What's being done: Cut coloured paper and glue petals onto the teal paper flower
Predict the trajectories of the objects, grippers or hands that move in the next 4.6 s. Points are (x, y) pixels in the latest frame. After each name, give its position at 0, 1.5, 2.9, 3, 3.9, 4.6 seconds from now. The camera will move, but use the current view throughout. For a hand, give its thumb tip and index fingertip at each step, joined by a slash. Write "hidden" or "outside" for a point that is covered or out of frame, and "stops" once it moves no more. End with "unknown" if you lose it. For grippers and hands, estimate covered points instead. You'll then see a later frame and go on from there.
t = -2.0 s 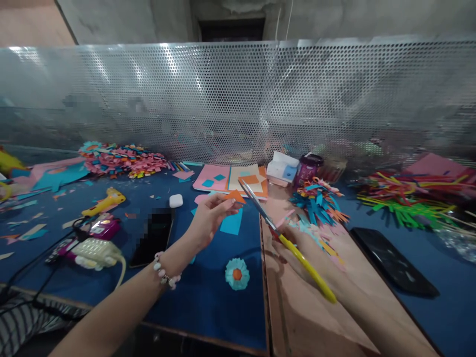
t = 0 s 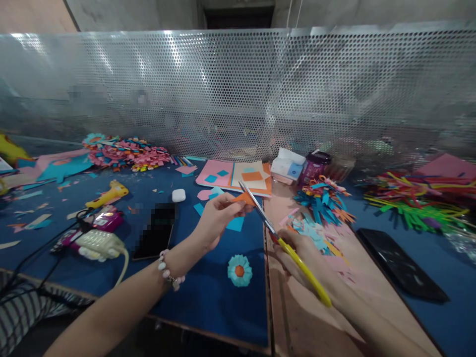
scissors with yellow and red handles: (278, 238) (296, 228) (284, 240) (283, 243) (280, 246) (280, 246)
small orange paper piece: (246, 200) (264, 243) (241, 214) stops
left hand: (244, 204)/(238, 206) (266, 245)/(260, 243) (243, 218)/(241, 218) (243, 221)/(240, 222) (239, 220)/(235, 219) (238, 219)/(233, 219)
right hand: (277, 245)/(278, 252) (270, 238)/(279, 235) (275, 243)/(286, 253) (274, 245)/(283, 254) (272, 250)/(284, 260) (274, 249)/(282, 259)

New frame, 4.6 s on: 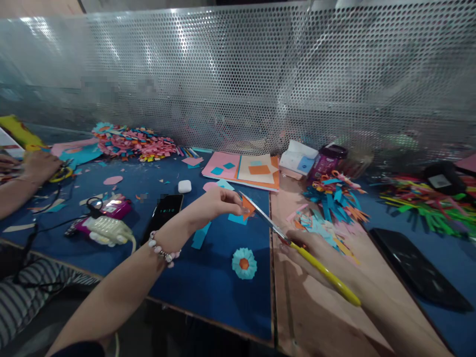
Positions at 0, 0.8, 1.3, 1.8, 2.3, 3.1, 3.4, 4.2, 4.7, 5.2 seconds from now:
scissors with yellow and red handles: (290, 242) (289, 242) (289, 239) (270, 199) (269, 191) stops
small orange paper piece: (248, 207) (247, 207) (246, 209) (229, 188) (231, 207) (230, 213) (243, 213) (251, 222) (251, 219) (258, 215)
small orange paper triangle: hidden hidden hidden hidden hidden hidden (296, 227) (263, 216) (258, 214) (261, 211)
left hand: (244, 212)/(240, 212) (246, 213)/(240, 212) (246, 212)/(240, 212) (230, 189)/(229, 190) (232, 209)/(228, 209) (231, 216)/(228, 216) (244, 217)/(244, 217) (251, 218)/(251, 218) (257, 213)/(255, 211) (260, 213)/(253, 212)
right hand: (281, 244)/(289, 254) (283, 245)/(294, 259) (284, 241)/(292, 253) (273, 203)/(278, 198) (261, 199)/(252, 194) (284, 230)/(260, 220) (283, 221)/(275, 214) (267, 213)/(262, 212) (267, 215)/(264, 203) (268, 220)/(262, 208)

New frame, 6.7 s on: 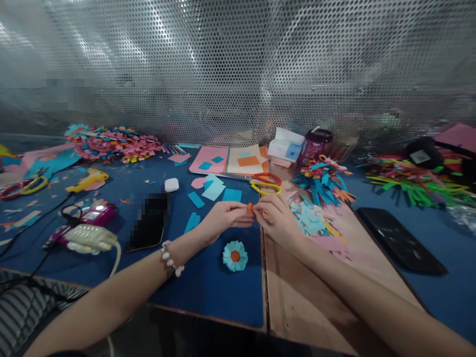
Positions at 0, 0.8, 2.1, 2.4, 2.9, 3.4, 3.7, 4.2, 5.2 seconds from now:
left hand: (252, 209)/(255, 210) (249, 205)/(252, 207) (252, 209)/(255, 219) (253, 214)/(255, 219) (253, 215)/(256, 219) stops

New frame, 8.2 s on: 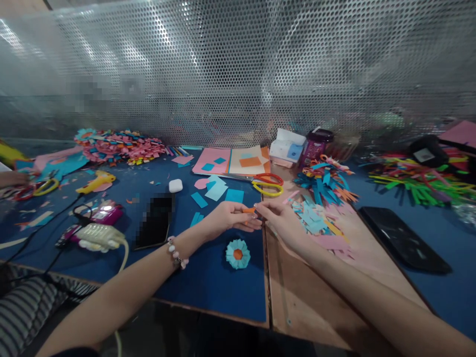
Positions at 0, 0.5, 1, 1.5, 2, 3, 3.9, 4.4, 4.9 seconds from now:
left hand: (255, 217)/(257, 218) (255, 213)/(257, 218) (254, 215)/(256, 218) (255, 216)/(255, 218) (254, 215)/(255, 218) (253, 210)/(251, 213) (252, 212)/(251, 212) (246, 199)/(252, 217) (250, 210)/(249, 215)
right hand: (257, 206)/(253, 211) (256, 209)/(254, 211) (255, 209)/(253, 211) (256, 210)/(253, 211) (254, 210)/(252, 213) (261, 206)/(259, 213) (257, 206)/(255, 209) (259, 208)/(255, 208) (254, 217)/(251, 215)

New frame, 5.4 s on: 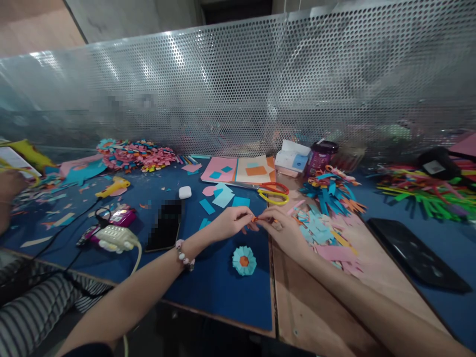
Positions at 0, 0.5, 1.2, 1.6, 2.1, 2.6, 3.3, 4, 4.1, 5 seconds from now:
left hand: (256, 217)/(257, 224) (253, 227)/(258, 225) (253, 223)/(255, 223) (253, 224)/(256, 223) (255, 220)/(257, 223) (257, 225)/(256, 223) (254, 219)/(255, 222) stops

